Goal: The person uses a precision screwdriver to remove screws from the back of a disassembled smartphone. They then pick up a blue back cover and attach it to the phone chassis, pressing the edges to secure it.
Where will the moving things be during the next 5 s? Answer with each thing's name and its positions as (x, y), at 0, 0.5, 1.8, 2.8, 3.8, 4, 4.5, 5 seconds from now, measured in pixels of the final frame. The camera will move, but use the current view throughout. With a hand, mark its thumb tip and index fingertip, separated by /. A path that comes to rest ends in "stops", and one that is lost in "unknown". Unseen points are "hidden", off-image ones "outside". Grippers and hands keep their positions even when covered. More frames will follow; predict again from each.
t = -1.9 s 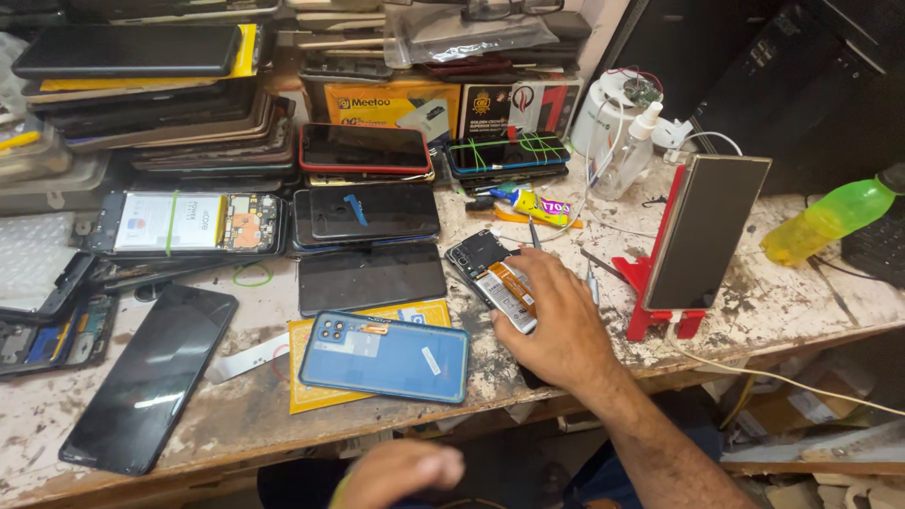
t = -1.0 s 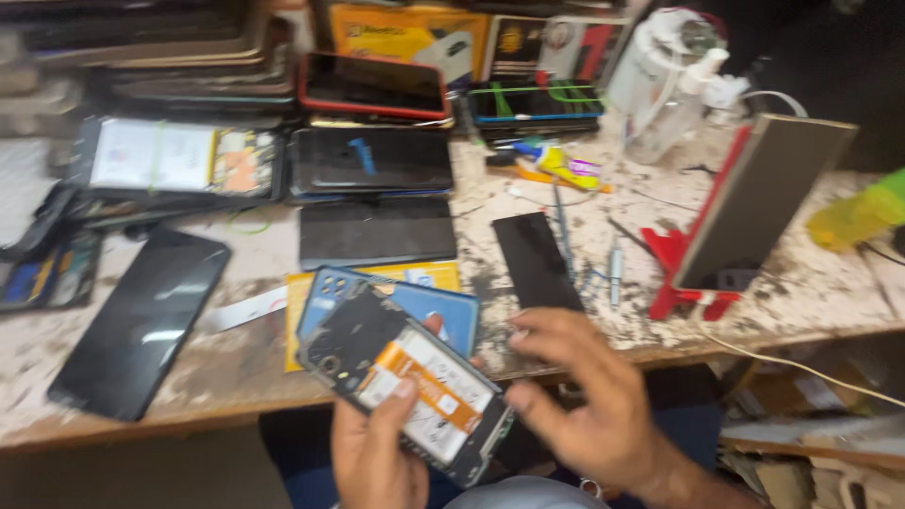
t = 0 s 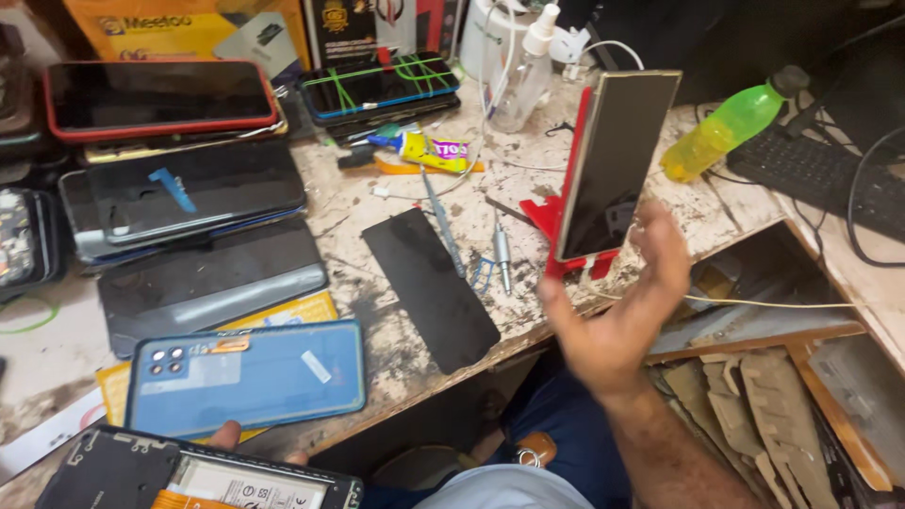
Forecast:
opened smartphone chassis with exposed battery: (205, 484) (275, 445) (455, 405) (451, 362) (466, 358) (470, 358) stops
silver precision screwdriver: (501, 252) (501, 252) (557, 239) (538, 267) (582, 265) (573, 289) (556, 313) (552, 321)
smartphone with red stand: (611, 173) (630, 166) (664, 154) stops
left hand: (245, 481)/(218, 388) (305, 447)/(282, 365) (466, 403)/(429, 342) (453, 353)/(409, 300) (464, 336)/(423, 273) (465, 328)/(456, 295) (464, 324)/(466, 314) (462, 328)/(467, 320)
right hand: (517, 280)/(629, 214) (567, 242)/(691, 172) (557, 244)/(536, 222) (519, 282)/(518, 264) (565, 274)/(570, 252) (563, 294)/(592, 266) (544, 327)/(579, 297) (541, 334)/(574, 304)

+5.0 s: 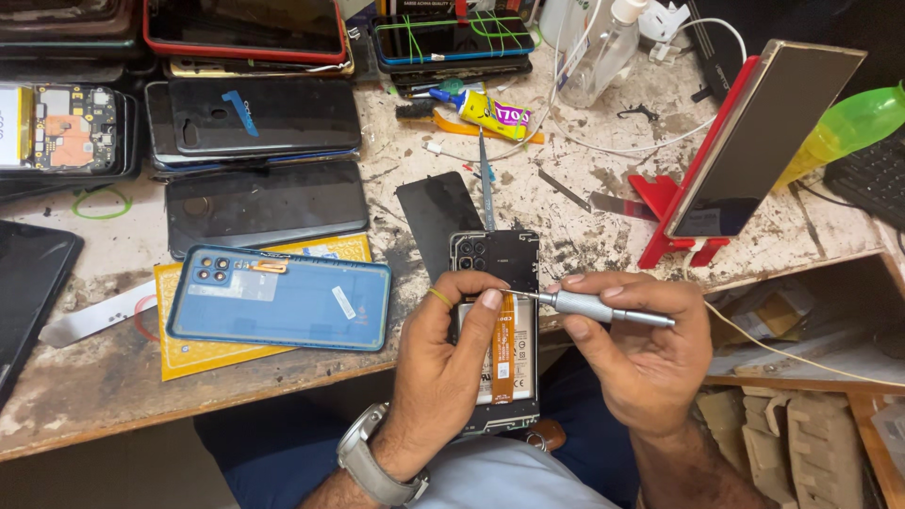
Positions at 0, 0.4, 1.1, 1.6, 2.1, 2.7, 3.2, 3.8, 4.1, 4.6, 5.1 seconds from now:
silver precision screwdriver: (590, 305) (591, 308) (591, 311) (566, 316) (536, 312) (527, 304) (532, 303) (529, 300) (554, 281) (593, 251) (629, 224)
left hand: (494, 298)/(500, 291) (494, 296)/(500, 292) (495, 297)/(502, 290) (500, 305)/(452, 216) (508, 311)/(456, 220) (511, 308)/(456, 220) (508, 309)/(453, 224) (505, 310)/(449, 226) (501, 313)/(448, 227) (498, 308)/(443, 222) (471, 303)/(411, 224)
right hand: (575, 319)/(617, 294) (576, 321)/(621, 299) (579, 324)/(621, 301) (553, 327)/(593, 306) (536, 328)/(556, 309) (547, 331)/(532, 280) (533, 329)/(523, 272) (525, 322)/(517, 266) (520, 356)/(502, 310) (523, 332)/(499, 293) (604, 222)/(621, 194)

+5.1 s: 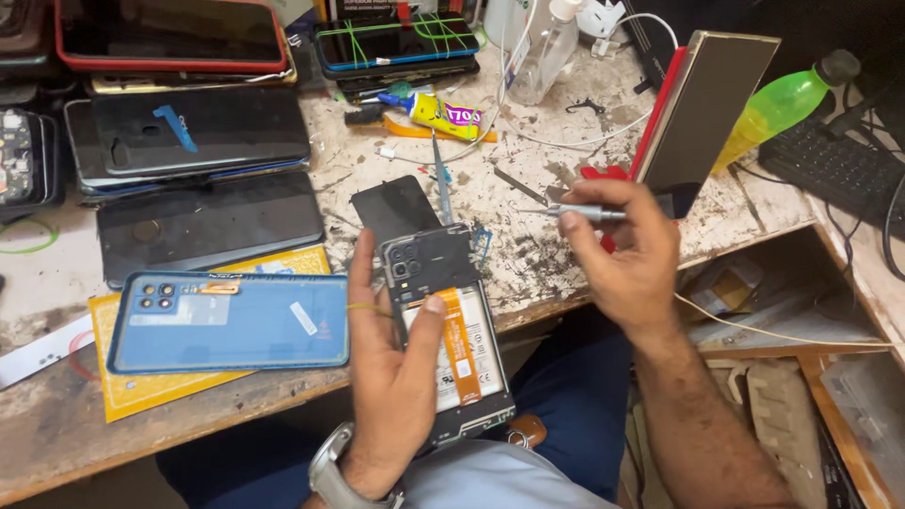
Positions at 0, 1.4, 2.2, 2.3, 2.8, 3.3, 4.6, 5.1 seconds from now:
opened smartphone chassis with exposed battery: (448, 335) (458, 328) (456, 323) (456, 323) (457, 323) (465, 328) (469, 334) (468, 338)
silver precision screwdriver: (581, 212) (551, 257) (534, 282) (532, 284) (548, 280) (560, 240) (531, 234) (534, 233)
left hand: (435, 303)/(367, 229) (453, 292)/(450, 257) (449, 286)/(454, 279) (449, 287)/(454, 281) (452, 288)/(456, 282) (461, 293)/(463, 288) (462, 300)/(464, 298) (463, 301)/(464, 298)
right hand: (558, 213)/(571, 184) (541, 259)/(562, 225) (521, 293)/(541, 264) (522, 294)/(541, 268) (542, 285)/(569, 257) (542, 247)/(558, 220) (542, 260)/(540, 220) (547, 250)/(577, 226)

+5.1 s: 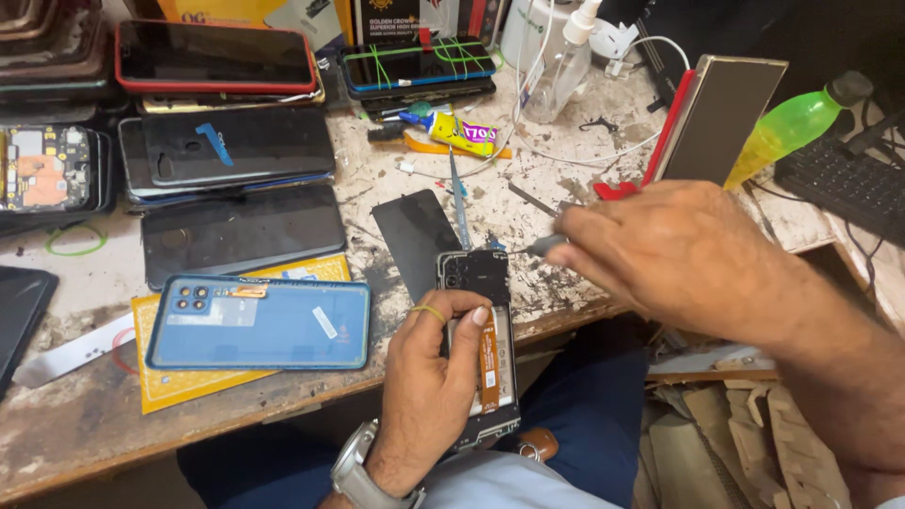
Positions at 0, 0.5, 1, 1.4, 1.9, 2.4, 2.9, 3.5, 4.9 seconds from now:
silver precision screwdriver: (546, 247) (550, 249) (522, 249) (556, 278) (529, 299) (529, 303) (509, 257) (486, 256) (520, 297)
left hand: (477, 311)/(478, 309) (475, 313)/(476, 310) (475, 304)/(479, 299) (472, 305)/(475, 300) (474, 307)/(479, 304) (474, 307)/(479, 304) (481, 313)/(485, 275) (485, 312)/(488, 275) (469, 297)/(477, 291)
right hand: (558, 264)/(589, 241) (560, 274)/(556, 237) (549, 271)/(540, 244) (560, 275)/(562, 259) (547, 310)/(546, 293) (548, 314)/(544, 294) (530, 273)/(528, 259) (512, 271)/(504, 254) (537, 310)/(542, 300)

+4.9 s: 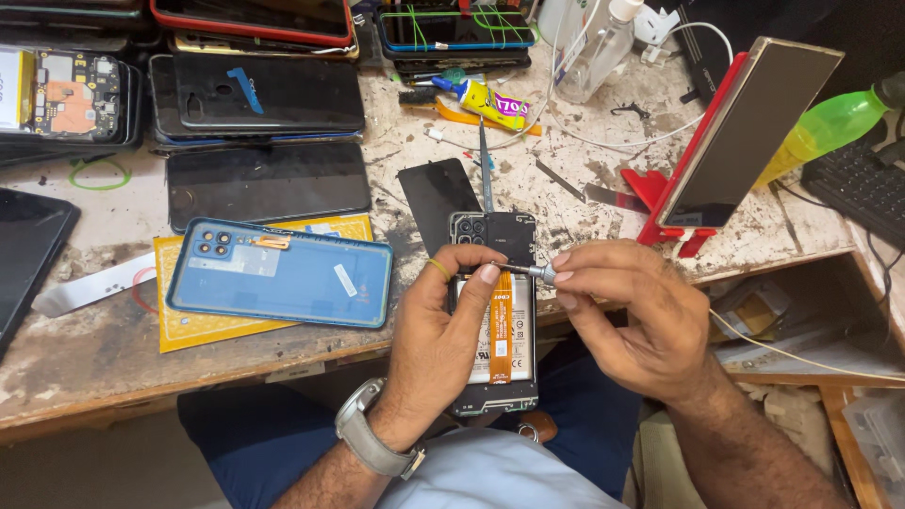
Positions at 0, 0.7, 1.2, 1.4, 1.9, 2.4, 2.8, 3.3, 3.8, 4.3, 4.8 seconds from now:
opened smartphone chassis with exposed battery: (495, 312) (496, 314) (505, 321) (505, 321) (507, 321) (503, 329) (503, 331) (504, 327) (500, 326) (498, 326) (467, 311)
silver precision screwdriver: (546, 273) (557, 272) (525, 232) (524, 232) (540, 229) (535, 229) (532, 225) (526, 226) (515, 223) (505, 227) (584, 236)
left hand: (492, 271)/(499, 265) (495, 271)/(502, 258) (508, 292)/(515, 261) (511, 293)/(518, 262) (511, 293)/(517, 265) (506, 299)/(515, 276) (505, 297)/(517, 276) (506, 300)/(519, 276) (502, 296)/(513, 276) (494, 299)/(505, 281) (459, 284)/(451, 262)
right hand: (561, 288)/(569, 277) (569, 281)/(580, 266) (552, 252)/(546, 234) (548, 253)/(537, 233) (542, 255)/(541, 208) (546, 260)/(549, 207) (532, 256)/(539, 209) (533, 254)/(543, 217) (525, 243)/(548, 219) (520, 249)/(526, 227) (573, 231)/(579, 220)

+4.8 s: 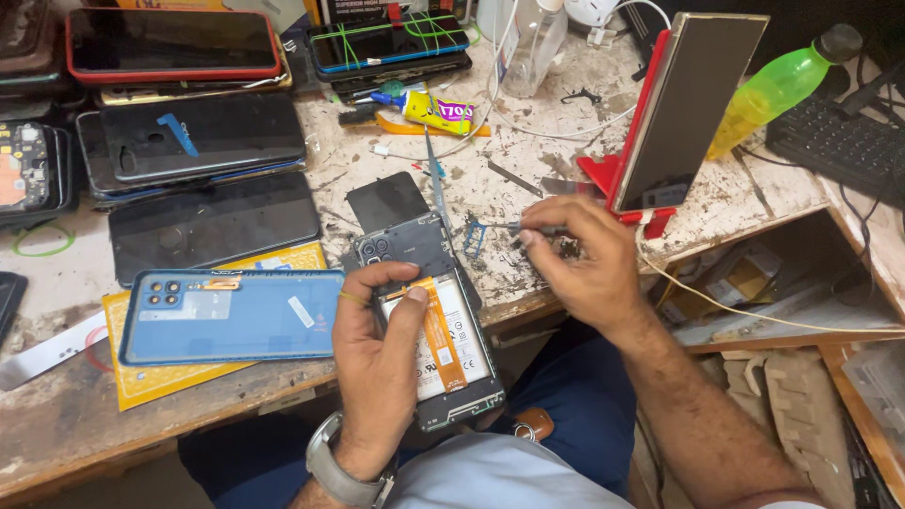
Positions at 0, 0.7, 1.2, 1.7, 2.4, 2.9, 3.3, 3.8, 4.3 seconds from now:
opened smartphone chassis with exposed battery: (430, 321) (441, 319) (443, 316) (445, 320) (448, 323) (453, 322) (457, 324) stops
silver precision screwdriver: (539, 229) (504, 256) (498, 269) (499, 281) (502, 278) (524, 276) (508, 273) (516, 268) (513, 281)
left hand: (418, 294)/(408, 274) (433, 284)/(433, 263) (437, 277)/(441, 268) (438, 281)/(444, 274) (444, 283)/(449, 265) (454, 304)/(449, 252) (459, 304)/(454, 251) (462, 296)/(456, 258) (463, 280)/(460, 279)
right hand: (528, 226)/(531, 214) (519, 264)/(527, 250) (506, 276)/(512, 265) (507, 294)/(510, 282) (516, 294)/(524, 281) (550, 298)/(542, 282) (538, 298)/(527, 277) (542, 290)/(534, 271) (526, 294)/(539, 282)

